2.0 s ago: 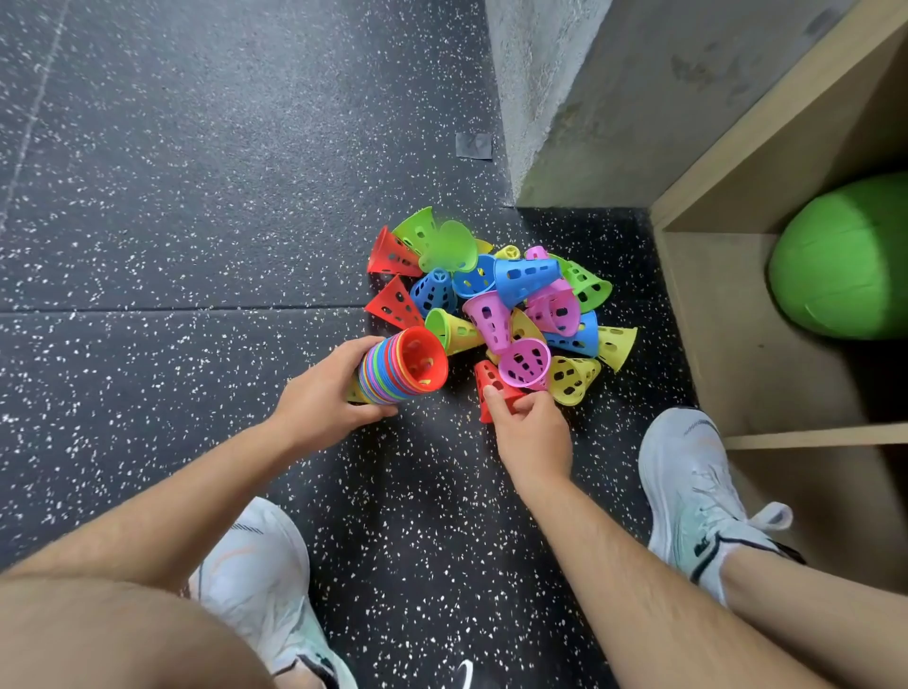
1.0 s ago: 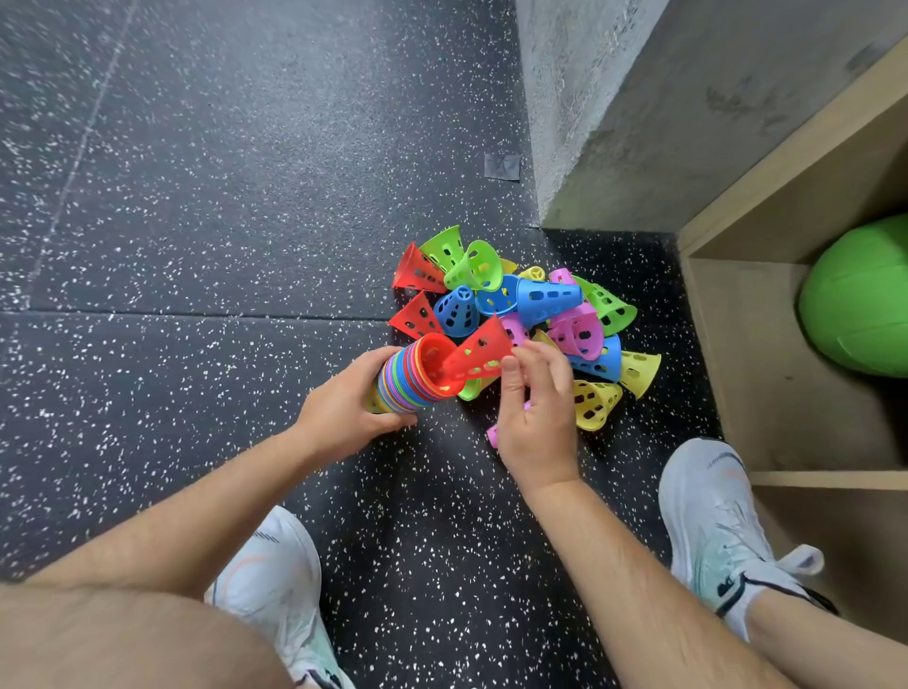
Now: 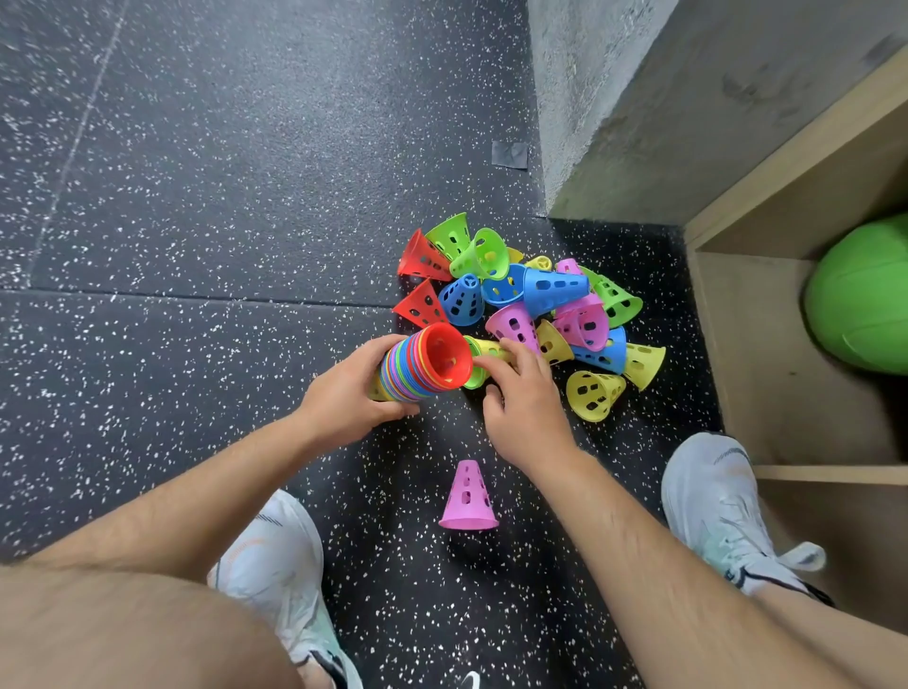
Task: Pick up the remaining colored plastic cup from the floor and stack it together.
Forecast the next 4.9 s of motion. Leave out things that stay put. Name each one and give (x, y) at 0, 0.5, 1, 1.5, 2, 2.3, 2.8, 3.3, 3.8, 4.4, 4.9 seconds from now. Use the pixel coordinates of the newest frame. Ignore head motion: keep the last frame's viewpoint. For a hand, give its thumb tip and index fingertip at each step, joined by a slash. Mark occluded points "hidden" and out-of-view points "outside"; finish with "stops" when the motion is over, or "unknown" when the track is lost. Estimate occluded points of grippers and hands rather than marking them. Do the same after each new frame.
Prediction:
nested green and yellow cups: (484, 359) (472, 363) (509, 339) (434, 343) (436, 342) (432, 339) (432, 341) hidden hidden hidden hidden
pink perforated cup: (514, 327) (514, 327) (514, 327) (514, 327) (514, 327) (459, 390) (505, 372) (458, 335) (446, 340) stops
pink perforated cup: (468, 500) (468, 500) (468, 500) (468, 500) (468, 500) (468, 500) (468, 500) (468, 500) (412, 479) (413, 465) (499, 296)
right hand: (493, 388)/(476, 358) (462, 394)/(491, 354) (496, 347)/(551, 320) (435, 366)/(458, 322) (476, 377)/(477, 361) (464, 410)/(451, 371) (483, 385)/(517, 387) (453, 351)/(475, 309) (435, 483)/(429, 443) (418, 495)/(419, 426) (506, 305)/(528, 289)

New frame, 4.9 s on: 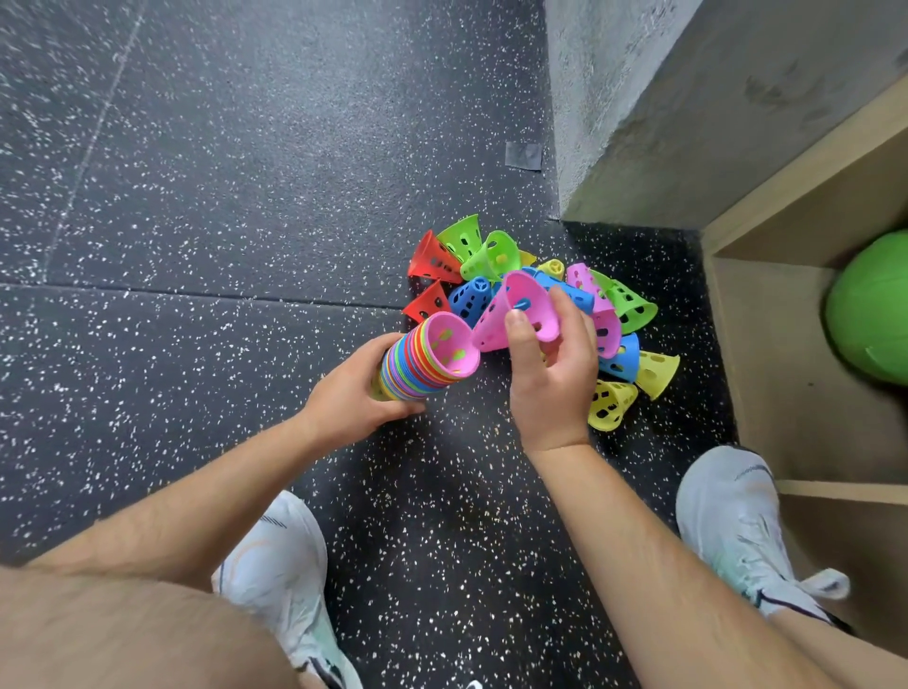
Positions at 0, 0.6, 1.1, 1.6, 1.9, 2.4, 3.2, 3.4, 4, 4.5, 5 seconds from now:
stack of colored cups: (423, 359) (397, 343) (365, 328) (363, 325) (373, 323) (367, 323) (419, 305) (419, 302) (415, 302) (371, 306) (326, 326)
pink perforated cup: (514, 313) (407, 310) (374, 302) (372, 297) (384, 297) hidden hidden hidden hidden hidden hidden
red perforated cup: (427, 303) (427, 303) (427, 309) (433, 289) (415, 233) (377, 289) (437, 285) (437, 282) (430, 280) (382, 284) (329, 299)
green perforated cup: (494, 256) (494, 256) (494, 256) (494, 256) (494, 256) (494, 256) (488, 257) (498, 244) (422, 228) (404, 317) (375, 309)
left hand: (428, 411)/(415, 344) (417, 385)/(395, 320) (386, 367)/(358, 309) (385, 364)/(357, 309) (394, 363)/(367, 304) (393, 362)/(365, 309) (435, 348)/(414, 290) (436, 347)/(415, 287) (434, 344)/(411, 290) (398, 345)/(365, 293) (358, 363)/(322, 318)
right hand: (518, 313)/(540, 295) (394, 324)/(414, 293) (435, 324)/(424, 279) (437, 307)/(447, 304) (438, 247)/(439, 243) (390, 310)/(399, 285) (482, 272)/(498, 220) (482, 255)/(507, 210) (459, 256)/(454, 248) (404, 298)/(400, 272) (371, 315)/(364, 298)

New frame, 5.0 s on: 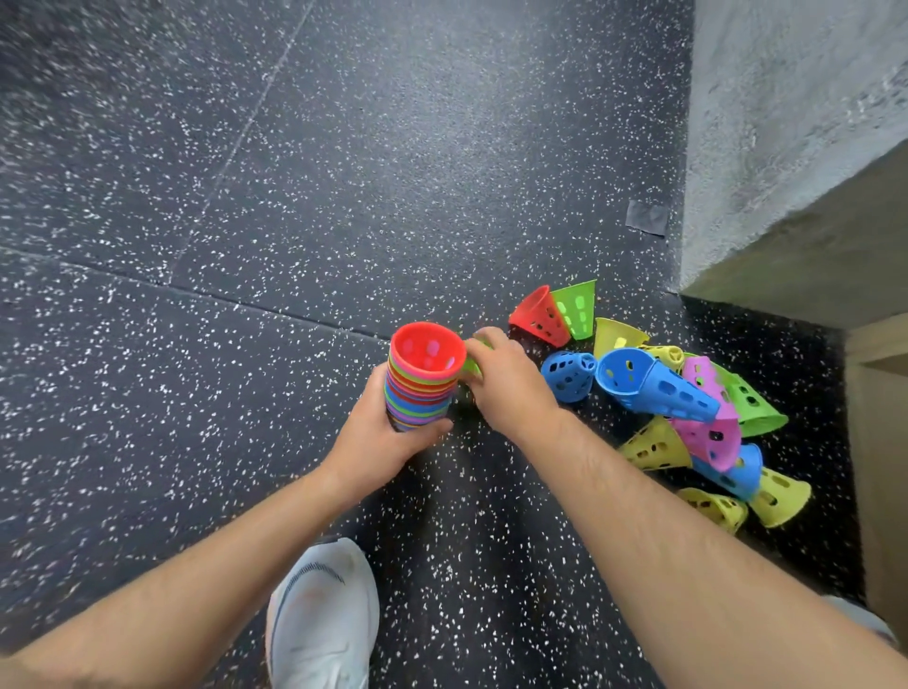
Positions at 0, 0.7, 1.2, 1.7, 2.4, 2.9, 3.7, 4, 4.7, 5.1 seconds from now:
stack of colored cups: (421, 381) (478, 365) (479, 355) (475, 354) (481, 354) (484, 356) (478, 347) (483, 348) (501, 373) (578, 409)
red perforated cup: (427, 351) (488, 339) hidden hidden hidden hidden hidden hidden hidden hidden
green perforated cup: (471, 368) (541, 318) (496, 326) (491, 323) (499, 324) hidden hidden hidden hidden hidden
red perforated cup: (539, 317) (539, 317) (539, 317) (531, 315) (572, 270) (510, 324) (493, 317) (500, 319) hidden hidden
green perforated cup: (576, 307) (576, 307) (576, 307) (576, 307) (576, 307) (576, 307) (545, 305) (563, 271) (543, 356) (616, 393)
left hand: (447, 427)/(418, 371) (491, 414)/(474, 357) (491, 401)/(474, 349) (490, 401)/(469, 347) (492, 404)/(475, 350) (497, 405)/(480, 349) (489, 397)/(473, 347) (491, 398)/(476, 348) (499, 423)/(497, 359) (575, 468)/(571, 395)
right hand: (465, 372)/(460, 352) (548, 322)/(552, 320) (541, 322)/(534, 298) (538, 325)/(532, 307) (581, 279)/(593, 281) (526, 342)/(524, 314) (543, 322)/(550, 317) (577, 273)/(576, 281) (548, 385)/(562, 352) (648, 409)/(662, 351)

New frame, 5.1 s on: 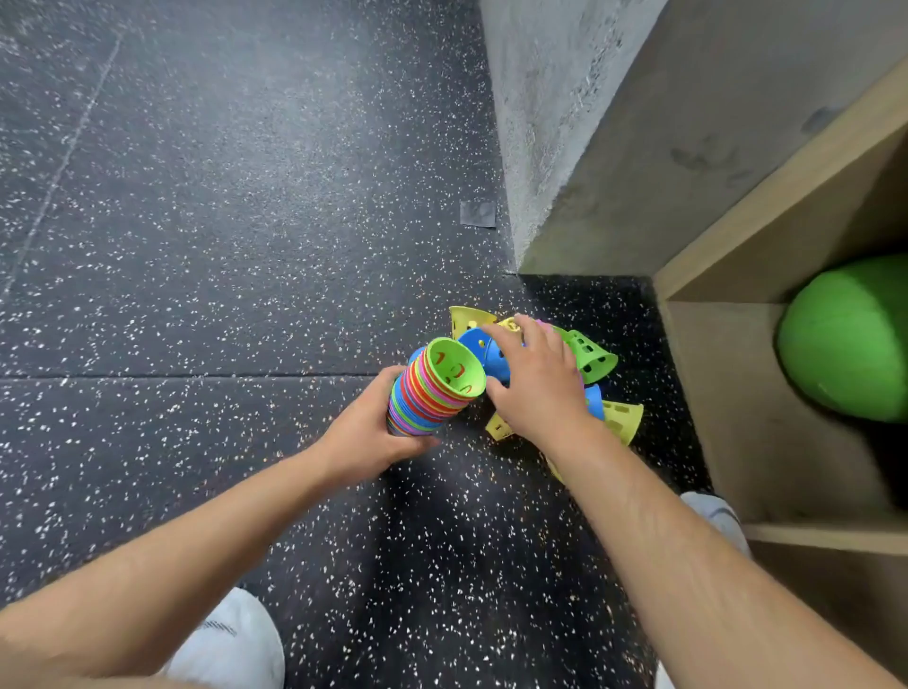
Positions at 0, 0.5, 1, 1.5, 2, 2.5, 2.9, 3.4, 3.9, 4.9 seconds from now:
stack of colored cups: (430, 391) (430, 395) (424, 390) (409, 390) (368, 382) (369, 382) (370, 384) (382, 385) (385, 382) (378, 384)
blue perforated cup: (498, 361) (495, 360) (507, 321) (424, 361) (377, 348) (375, 348) (379, 351) hidden hidden hidden
blue perforated cup: (417, 355) (417, 355) (420, 361) (422, 366) (425, 371) (416, 404) (458, 347) (399, 351) (406, 349) (388, 351)
blue perforated cup: (474, 345) (474, 345) (474, 345) (474, 345) (474, 345) (474, 345) (474, 345) (474, 345) (450, 386) (424, 315)
left hand: (437, 445)/(423, 380) (439, 447)/(426, 385) (435, 444)/(418, 381) (422, 443)/(404, 383) (385, 433)/(363, 383) (385, 432)/(361, 381) (386, 435)/(365, 384) (395, 435)/(378, 383) (396, 434)/(377, 380) (392, 435)/(371, 382)
right hand: (489, 374)/(488, 321) (485, 381)/(487, 340) (489, 321)/(536, 319) (431, 378)/(443, 337) (419, 379)/(429, 341) (413, 420)/(415, 373) (444, 359)/(475, 347) (398, 382)/(409, 334) (450, 409)/(444, 347) (414, 317)/(443, 288)

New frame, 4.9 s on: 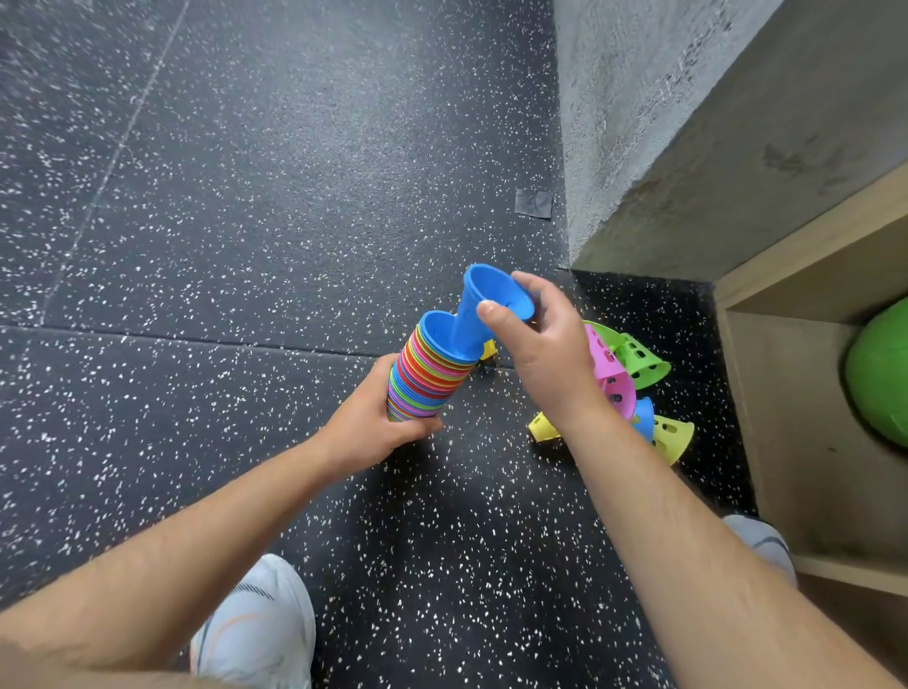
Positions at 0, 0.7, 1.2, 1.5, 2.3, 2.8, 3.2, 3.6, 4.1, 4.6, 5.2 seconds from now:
stack of colored cups: (427, 371) (421, 362) (426, 365) (440, 381) (613, 351) (591, 447) (579, 446) (582, 437) (596, 448) (588, 446) (588, 439)
blue perforated cup: (485, 307) (438, 326) (446, 331) (463, 350) hidden hidden hidden hidden hidden hidden hidden
yellow perforated cup: (488, 349) (470, 321) (525, 311) (500, 331) (752, 321) (604, 418) (591, 420) (596, 407) hidden hidden hidden
pink perforated cup: (619, 393) (619, 393) (619, 393) (619, 393) (619, 393) (619, 393) (605, 381) (681, 370) (661, 434) (602, 418) (602, 406)
yellow perforated cup: (672, 438) (672, 438) (672, 438) (672, 438) (672, 438) (672, 438) (672, 438) (672, 438) (672, 438) (674, 429) (727, 378)
left hand: (437, 424)/(420, 368) (433, 420)/(412, 368) (432, 424)/(416, 370) (449, 437)/(434, 373) (614, 438)/(587, 352) (600, 506)/(575, 456) (589, 503)/(566, 453) (592, 499)/(566, 441) (604, 510)/(578, 450) (590, 507)/(571, 448) (593, 500)/(568, 443)
right hand: (480, 308)/(507, 280) (472, 335)/(469, 283) (526, 304)/(544, 330) (488, 346)/(515, 358) (742, 353)/(721, 252) (644, 418)/(650, 391) (612, 419)/(604, 414) (714, 387)/(700, 379) (685, 479)/(671, 447) (679, 423)/(692, 424) (765, 394)/(752, 387)

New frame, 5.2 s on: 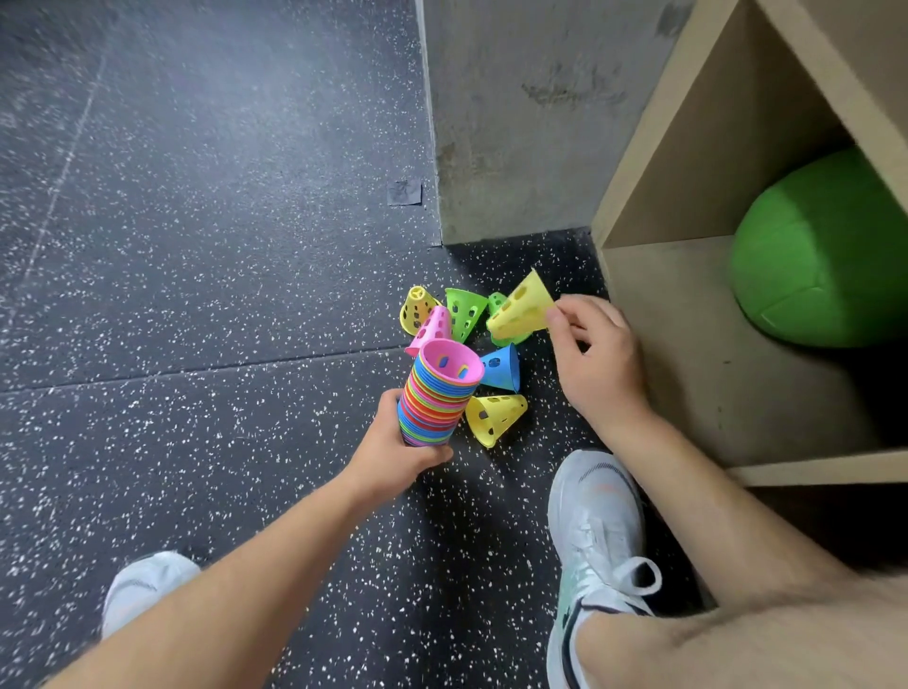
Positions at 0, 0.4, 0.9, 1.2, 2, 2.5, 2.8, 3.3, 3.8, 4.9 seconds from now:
stack of colored cups: (437, 395) (432, 401) (433, 392) (437, 394) (439, 398) (425, 388) (417, 387) (421, 390) (407, 390) (382, 398)
yellow perforated cup: (521, 308) (445, 352) (445, 358) (451, 362) (441, 360) hidden hidden hidden hidden hidden
blue perforated cup: (499, 368) (499, 368) (499, 368) (498, 368) (466, 344) (436, 352) (422, 349) (426, 353) hidden hidden
yellow perforated cup: (494, 418) (494, 418) (494, 418) (494, 418) (494, 418) (486, 419) (483, 414) (449, 300) (409, 352) (372, 352)
yellow perforated cup: (454, 389) (454, 389) (454, 389) (454, 389) (454, 389) (454, 389) (454, 389) (454, 389) hidden (455, 341)
left hand: (447, 450)/(419, 403) (450, 452)/(417, 401) (446, 449)/(415, 398) (447, 452)/(417, 401) (448, 451)/(419, 402) (446, 446)/(410, 400) (436, 445)/(401, 400) (437, 450)/(403, 403) (444, 422)/(390, 367) (412, 382)/(369, 352)
right hand: (555, 315)/(551, 311) (476, 366)/(464, 353) (509, 346)/(515, 338) (498, 363)/(513, 364) (489, 349)/(482, 343) (497, 432)/(476, 413) (490, 441)/(486, 418) (457, 312)/(466, 263) (404, 372)/(411, 329) (462, 332)/(458, 337)

